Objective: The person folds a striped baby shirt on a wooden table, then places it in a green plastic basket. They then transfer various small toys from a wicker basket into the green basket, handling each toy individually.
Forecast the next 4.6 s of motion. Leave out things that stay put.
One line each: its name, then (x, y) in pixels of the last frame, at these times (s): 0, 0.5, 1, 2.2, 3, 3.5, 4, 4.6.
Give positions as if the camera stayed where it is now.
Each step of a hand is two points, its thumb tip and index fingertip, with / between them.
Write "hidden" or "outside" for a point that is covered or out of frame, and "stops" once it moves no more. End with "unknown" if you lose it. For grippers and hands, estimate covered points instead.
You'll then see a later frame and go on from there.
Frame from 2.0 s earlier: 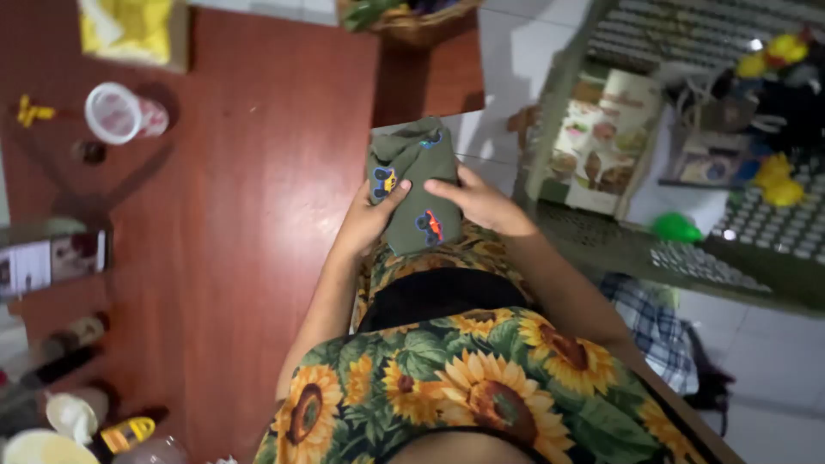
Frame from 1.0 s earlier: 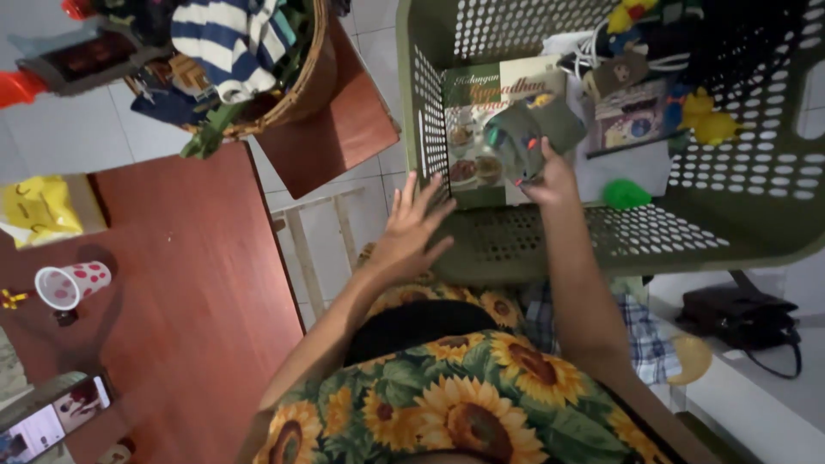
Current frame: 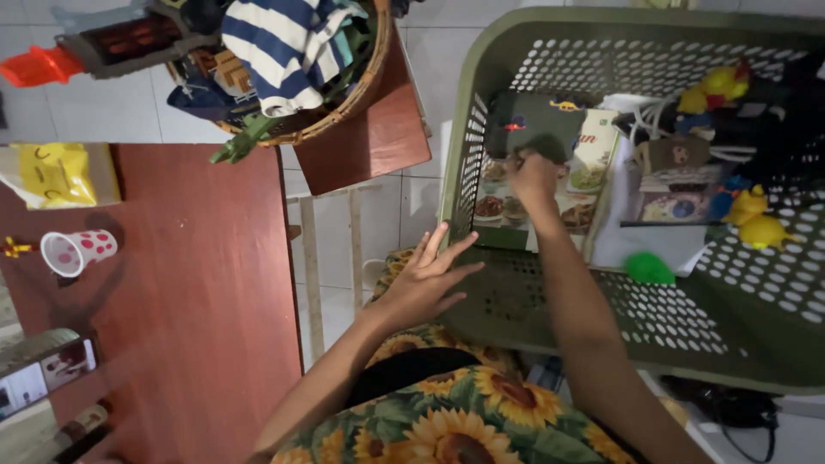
navy and white striped baby romper: (284, 52) (284, 52) (284, 52) outside outside (191, 455) (171, 424) (170, 375)
left hand: (463, 294)/(482, 267) (446, 295)/(460, 274) (361, 327)/(373, 298) outside outside outside/(184, 449) outside (192, 425)/(174, 432)
right hand: (505, 151)/(513, 161) (504, 140)/(504, 124) (312, 70)/(255, 27) (351, 463)/(356, 429) outside outside (143, 438)/(146, 421) (187, 321)/(182, 323)

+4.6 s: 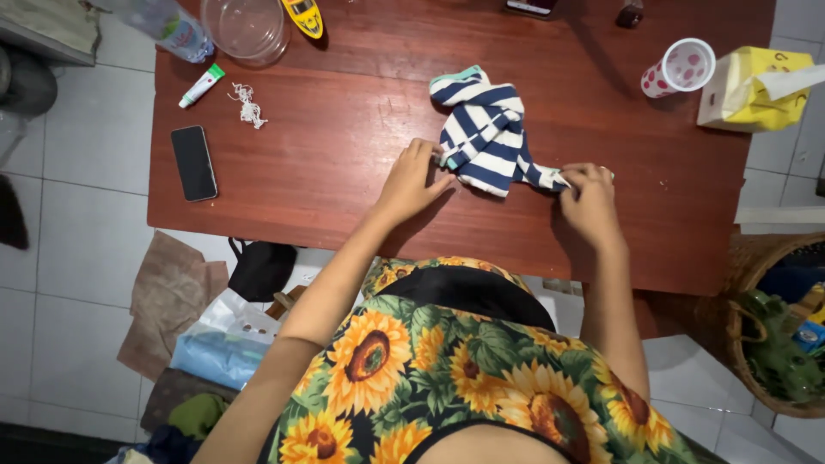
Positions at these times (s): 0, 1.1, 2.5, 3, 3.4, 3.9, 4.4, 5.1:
navy and white striped baby romper: (487, 135) (478, 125) (447, 169) (512, 177) (623, 157) (551, 179) (548, 172) (510, 171)
left hand: (453, 180)/(444, 152) (349, 93)/(348, 86) (525, 182)/(544, 164) unknown
right hand: (565, 191)/(558, 178) (640, 157)/(639, 153) (562, 180)/(556, 163) (620, 172)/(616, 162) (702, 132)/(695, 115) (585, 201)/(582, 197) (542, 229)/(534, 230) (566, 176)/(569, 156)

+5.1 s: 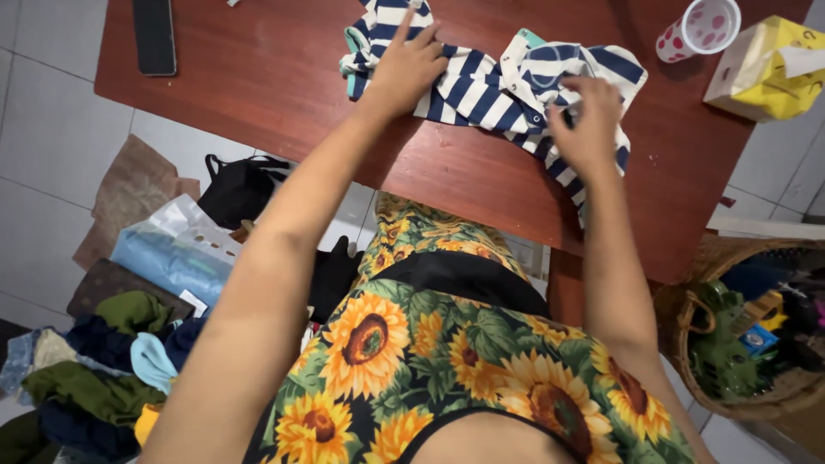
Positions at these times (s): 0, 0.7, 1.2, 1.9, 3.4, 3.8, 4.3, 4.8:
navy and white striped baby romper: (496, 93) (484, 129) (483, 126) (467, 67) (449, 84) (443, 87) (446, 85) (438, 43)
left hand: (430, 63)/(441, 63) (427, 169)/(387, 123) (383, 81)/(399, 52) outside (363, 53)/(354, 4) outside outside outside
right hand: (554, 109)/(562, 87) (638, 133)/(640, 123) (609, 118)/(603, 113) (621, 32)/(620, 28) (597, 57)/(609, 22) (614, 68)/(621, 52) (661, 66)/(656, 76) (624, 120)/(626, 112)

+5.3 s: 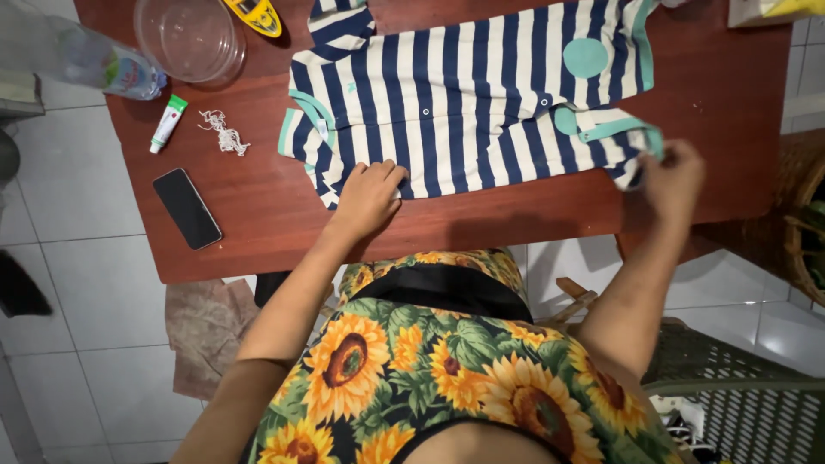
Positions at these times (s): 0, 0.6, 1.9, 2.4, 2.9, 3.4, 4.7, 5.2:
navy and white striped baby romper: (467, 107) (471, 116) (496, 126) (495, 121) (483, 117) (479, 122) (489, 130) (494, 132)
left hand: (396, 195)/(404, 179) (391, 207)/(396, 200) (582, 179)/(571, 168) (632, 193)/(621, 177) (700, 226)/(688, 189) (525, 191)/(522, 184) (552, 224)/(547, 216) (550, 221)/(553, 209)
right hand: (644, 155)/(655, 151) (621, 178)/(643, 164) (631, 170)/(631, 163) (627, 160)/(637, 157) (688, 133)/(695, 131) (633, 167)/(644, 166) (648, 188)/(654, 177) (663, 175)/(686, 167)

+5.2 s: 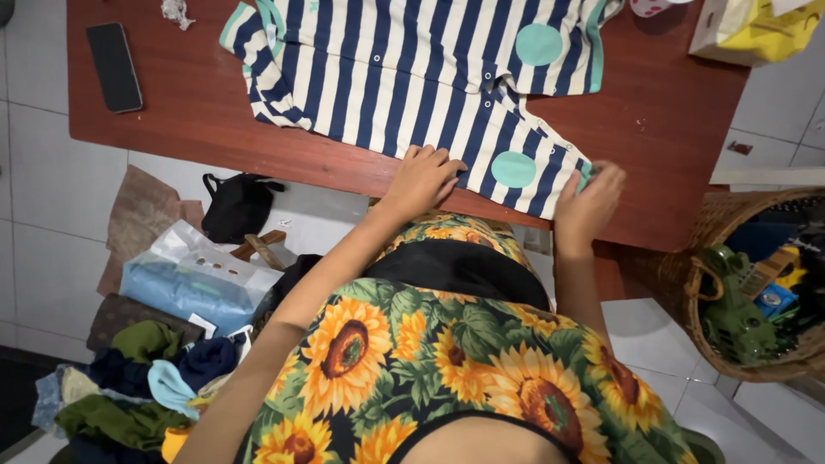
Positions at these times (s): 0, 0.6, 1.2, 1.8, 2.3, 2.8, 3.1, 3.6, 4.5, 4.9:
navy and white striped baby romper: (420, 72) (412, 64) (386, 56) (388, 56) (376, 73) (390, 88) (392, 81) stops
left hand: (455, 182)/(460, 171) (374, 107)/(347, 69) (253, 118)/(203, 97) (243, 85)/(232, 84) (223, 87)/(200, 76) (342, 62)/(338, 27) (346, 63)/(343, 24) (348, 68)/(344, 22) (386, 47)/(387, 3) (356, 40)/outside
right hand: (574, 170)/(594, 165) (481, 155)/(487, 118) (396, 121)/(392, 95) (381, 106)/(387, 71) (469, 95)/(476, 80) outside outside outside (447, 20)/(457, 17) (436, 33)/outside

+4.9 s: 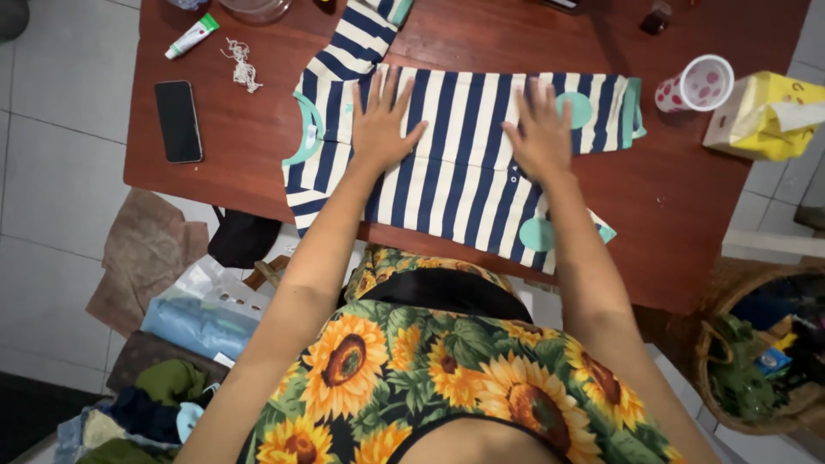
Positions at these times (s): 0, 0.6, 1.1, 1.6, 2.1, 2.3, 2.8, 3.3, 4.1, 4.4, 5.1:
navy and white striped baby romper: (454, 157) (444, 152) (438, 150) (446, 186) (447, 193) (448, 194) (449, 195) (455, 200) (450, 203) (444, 202) (482, 139)
left hand: (429, 120)/(415, 73) (340, 57)/(315, 32) (318, 59)/(326, 56) (303, 167)/(305, 160) (296, 193)/(299, 188) (292, 198)/(295, 194) (368, 177)/(362, 177) (448, 211)/(473, 197) (394, 180)/(401, 148) (385, 176)/(375, 158) (407, 102)/(396, 68)
right hand: (503, 120)/(518, 83) (599, 91)/(600, 64) (611, 135)/(616, 130) (552, 250)/(557, 250) (554, 260)/(559, 262) (555, 265)/(562, 258) (561, 236)/(598, 228) (564, 216)/(582, 209) (534, 217)/(570, 196) (541, 209)/(563, 211) (600, 141)/(621, 130)

